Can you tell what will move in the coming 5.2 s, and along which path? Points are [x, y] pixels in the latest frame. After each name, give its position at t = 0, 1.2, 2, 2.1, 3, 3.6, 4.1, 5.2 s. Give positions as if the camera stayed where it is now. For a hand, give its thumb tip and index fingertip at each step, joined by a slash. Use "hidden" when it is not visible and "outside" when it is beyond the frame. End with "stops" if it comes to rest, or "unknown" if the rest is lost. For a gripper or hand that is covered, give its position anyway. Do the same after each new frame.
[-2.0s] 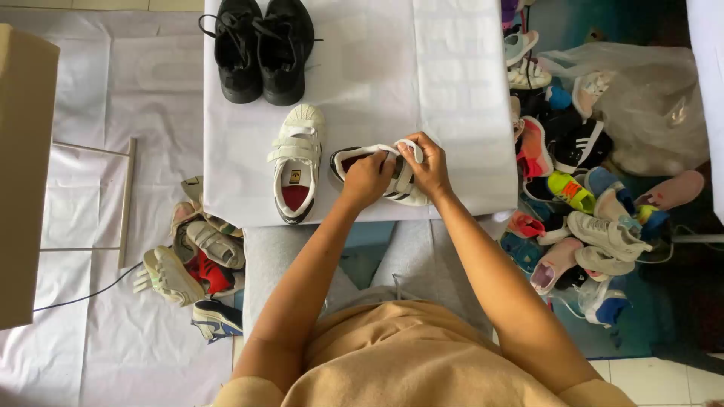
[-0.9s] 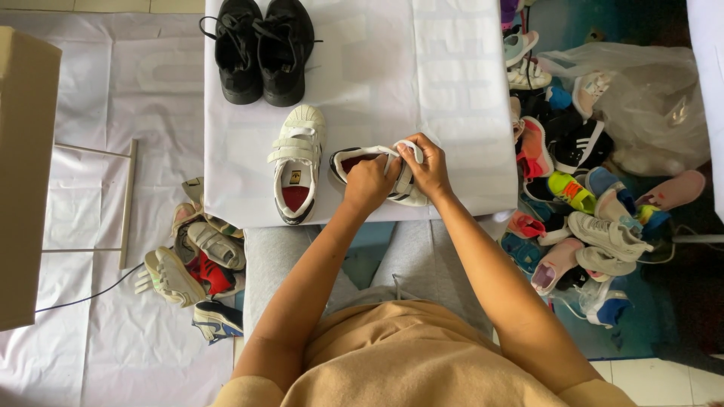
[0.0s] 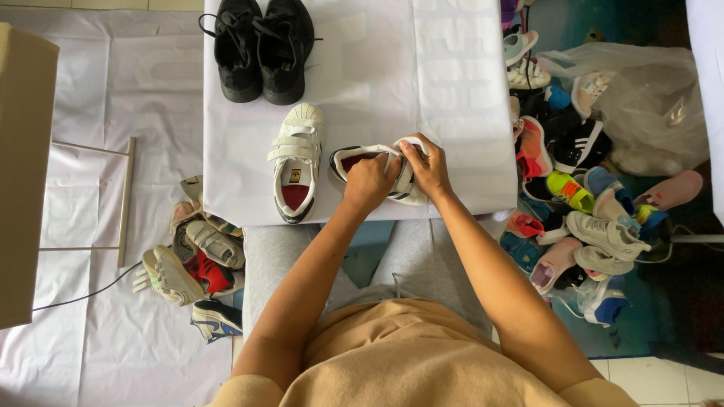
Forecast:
white velcro sneaker with black stripes: [387, 175] [388, 185] [385, 202] [384, 201] [381, 204] [389, 187] stops
left hand: [400, 161]/[384, 173] [398, 180]/[387, 192] [392, 195]/[385, 209] [392, 194]/[385, 207] [393, 203]/[385, 217] [408, 212]/[406, 217] [369, 196]/[363, 194] [389, 206]/[377, 187]
right hand: [400, 144]/[398, 148] [400, 159]/[402, 173] [400, 175]/[392, 175] [403, 172]/[395, 176] [409, 203]/[410, 188] [397, 212]/[402, 190] [395, 216]/[398, 188] [403, 186]/[409, 183]

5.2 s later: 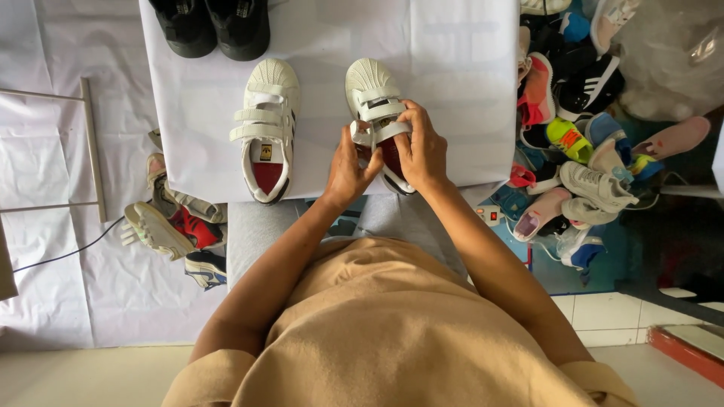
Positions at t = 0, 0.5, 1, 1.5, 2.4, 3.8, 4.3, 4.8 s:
white velcro sneaker with black stripes: [382, 124] [382, 124] [383, 124] [384, 124] [391, 122] [401, 118] stops
left hand: [378, 151]/[364, 127] [383, 147]/[361, 139] [371, 146]/[364, 133] [373, 146]/[369, 124] [388, 152]/[386, 125] [391, 130]/[396, 129] [397, 130]/[403, 122] [401, 126]/[407, 118]
right hand: [395, 127]/[402, 123] [392, 129]/[401, 123] [397, 128]/[402, 123] [401, 130]/[410, 115] [410, 124]/[414, 109] [405, 140]/[399, 145] stops

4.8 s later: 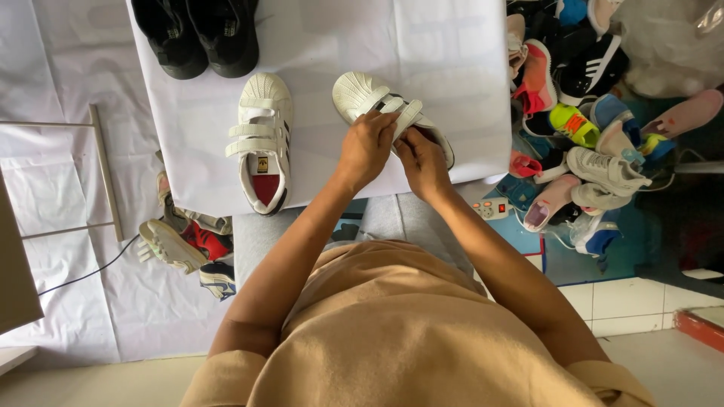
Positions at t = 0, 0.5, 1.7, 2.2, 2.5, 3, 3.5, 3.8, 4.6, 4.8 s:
left hand: [392, 127]/[398, 118] [394, 125]/[402, 115] [399, 143]/[402, 133] [397, 130]/[396, 124] [392, 125]/[392, 120] [392, 125]/[395, 119] [391, 126]/[398, 128] [390, 122]/[395, 130] [401, 114]/[403, 110] [401, 116]/[402, 113]

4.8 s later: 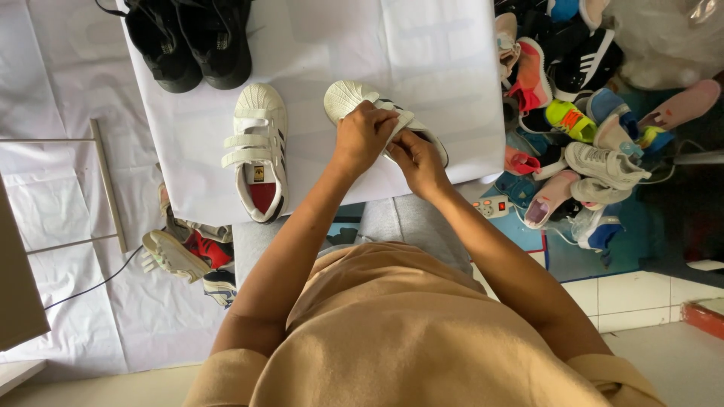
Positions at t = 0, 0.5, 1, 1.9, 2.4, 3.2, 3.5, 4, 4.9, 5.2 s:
white velcro sneaker with black stripes: [386, 125] [385, 126] [379, 126] [394, 131] [400, 136] [385, 139] [366, 38] [340, 11] [325, 14] [325, 14]
white velcro sneaker with black stripes: [259, 151] [259, 151] [259, 151] [259, 151] [267, 164] [275, 167] [274, 165] [272, 166] [373, 157] [373, 161]
left hand: [393, 122]/[394, 118] [394, 127]/[402, 119] [399, 151]/[408, 121] [359, 184]/[363, 164] [295, 158]/[289, 132] [327, 180]/[277, 138] [326, 178]/[276, 138] [315, 173]/[275, 135] [378, 158]/[372, 124] [347, 107]/[319, 69]
right hand: [392, 147]/[386, 150] [393, 148]/[390, 152] [407, 137]/[400, 139] [420, 143]/[425, 142] [437, 157]/[451, 123] [415, 154]/[424, 149] [391, 69]/[403, 64] [360, 39]/[382, 28] [372, 180]/[402, 120] [385, 167]/[401, 124]

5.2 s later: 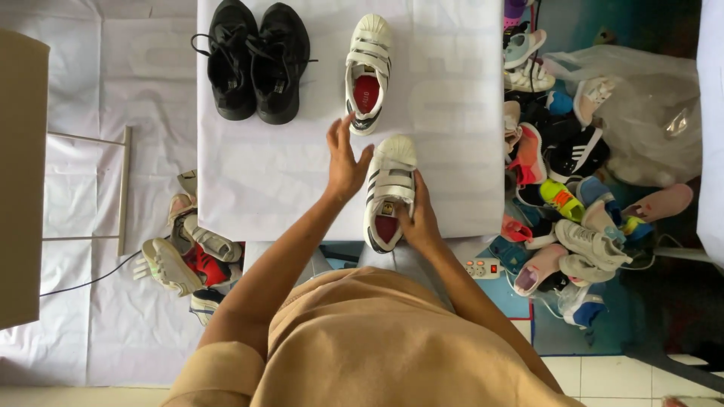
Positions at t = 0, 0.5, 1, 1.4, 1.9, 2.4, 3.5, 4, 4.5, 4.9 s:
white velcro sneaker with black stripes: [368, 74] [370, 58] stops
left hand: [372, 148]/[354, 113] [380, 113]/[372, 103] [394, 182]/[399, 169] [394, 186]/[393, 170] [375, 177]/[377, 161] [370, 177]/[369, 174] [390, 165]/[391, 172] [390, 173]/[390, 167] [397, 171]/[394, 164] [398, 170]/[393, 157]
right hand: [396, 204]/[416, 169] [395, 205]/[412, 172] [416, 194]/[413, 159] [425, 191]/[403, 163] [433, 179]/[412, 155] [400, 202]/[396, 180] [407, 165]/[406, 159] [410, 164]/[404, 163] stops

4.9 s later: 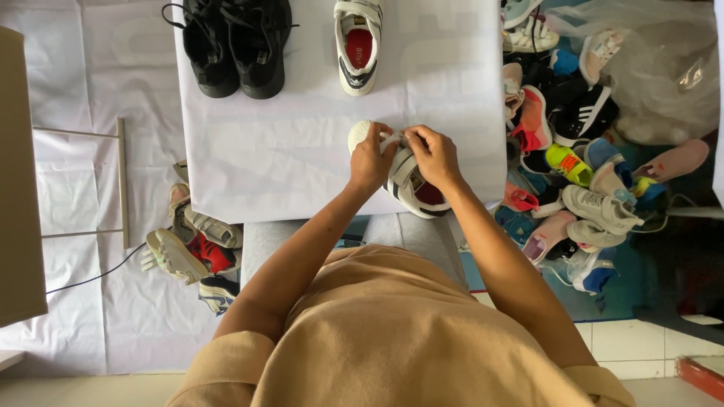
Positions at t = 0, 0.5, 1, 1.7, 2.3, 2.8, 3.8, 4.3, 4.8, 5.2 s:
right hand: [409, 135]/[403, 135] [405, 132]/[402, 136] [403, 130]/[402, 131] [403, 130]/[402, 134] [405, 129]/[404, 131] [405, 131]/[404, 131] [411, 120]/[410, 123] [415, 120]/[411, 117] [403, 125]/[409, 126] [401, 125]/[406, 138]

